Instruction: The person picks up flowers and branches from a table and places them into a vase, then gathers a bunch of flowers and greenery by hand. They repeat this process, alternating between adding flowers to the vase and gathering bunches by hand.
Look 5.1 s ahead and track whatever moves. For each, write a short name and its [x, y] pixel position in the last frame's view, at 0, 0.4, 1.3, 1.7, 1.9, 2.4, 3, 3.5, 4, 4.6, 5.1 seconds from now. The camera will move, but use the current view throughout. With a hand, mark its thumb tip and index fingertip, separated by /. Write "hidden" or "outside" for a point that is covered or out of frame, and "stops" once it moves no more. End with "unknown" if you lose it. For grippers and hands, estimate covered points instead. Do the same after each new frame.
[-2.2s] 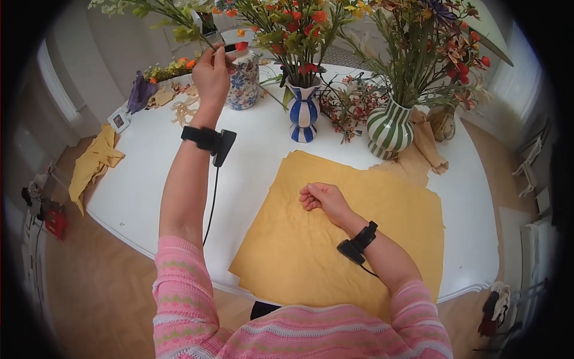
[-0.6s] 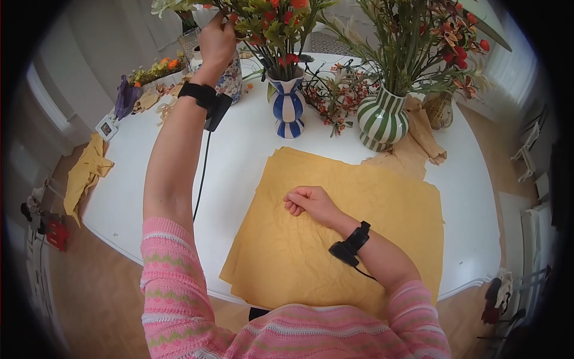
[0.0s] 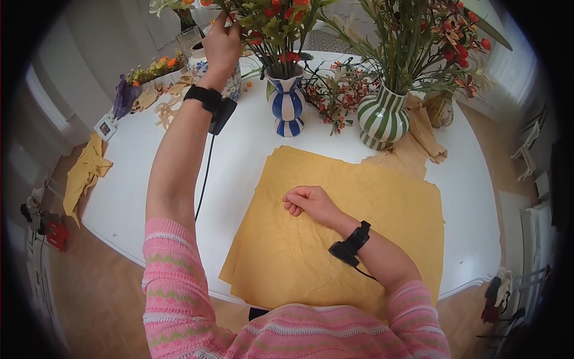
left hand: [239, 21]/[230, 11] [252, 44]/[247, 41] [269, 66]/[265, 71] [264, 60]/[262, 56] [264, 57]/[264, 55] [268, 63]/[270, 61] [270, 71]/[268, 68] [269, 120]/[265, 110] [291, 157]/[291, 148] [288, 167]/[289, 161] [288, 169]/[290, 163]

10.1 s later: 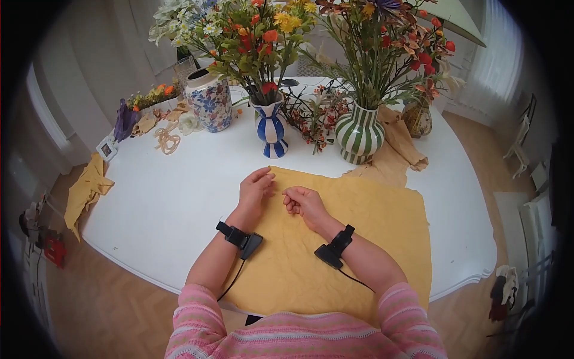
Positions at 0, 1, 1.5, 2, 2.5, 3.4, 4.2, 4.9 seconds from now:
left hand: [271, 176]/[271, 170] [284, 92]/[239, 84] [278, 87]/[245, 79] [272, 87]/[258, 89] [270, 87]/[259, 89] [266, 96]/[257, 92] [260, 128]/[248, 121] [279, 176]/[276, 172]

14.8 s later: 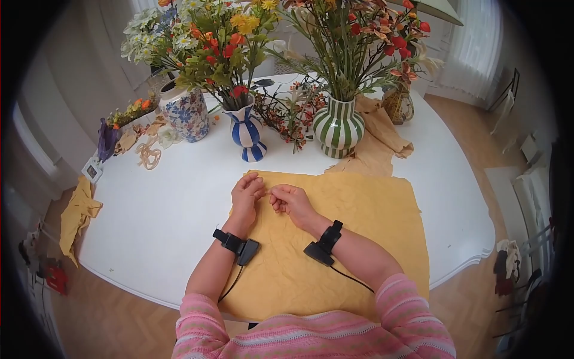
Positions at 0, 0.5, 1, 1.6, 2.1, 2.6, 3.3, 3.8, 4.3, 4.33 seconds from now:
bouquet of orange, yellow and white flowers: [218, 50] [218, 50] [218, 50] [213, 47] [212, 47] [209, 45] [208, 42] [204, 38] stops
left hand: [261, 180]/[257, 175] [245, 126]/[215, 121] [251, 87]/[216, 82] [247, 87]/[233, 89] [243, 88]/[234, 90] [240, 83]/[231, 82] [241, 69]/[234, 65] [236, 58]/[228, 55] [232, 52]/[224, 49] [232, 52]/[224, 49]

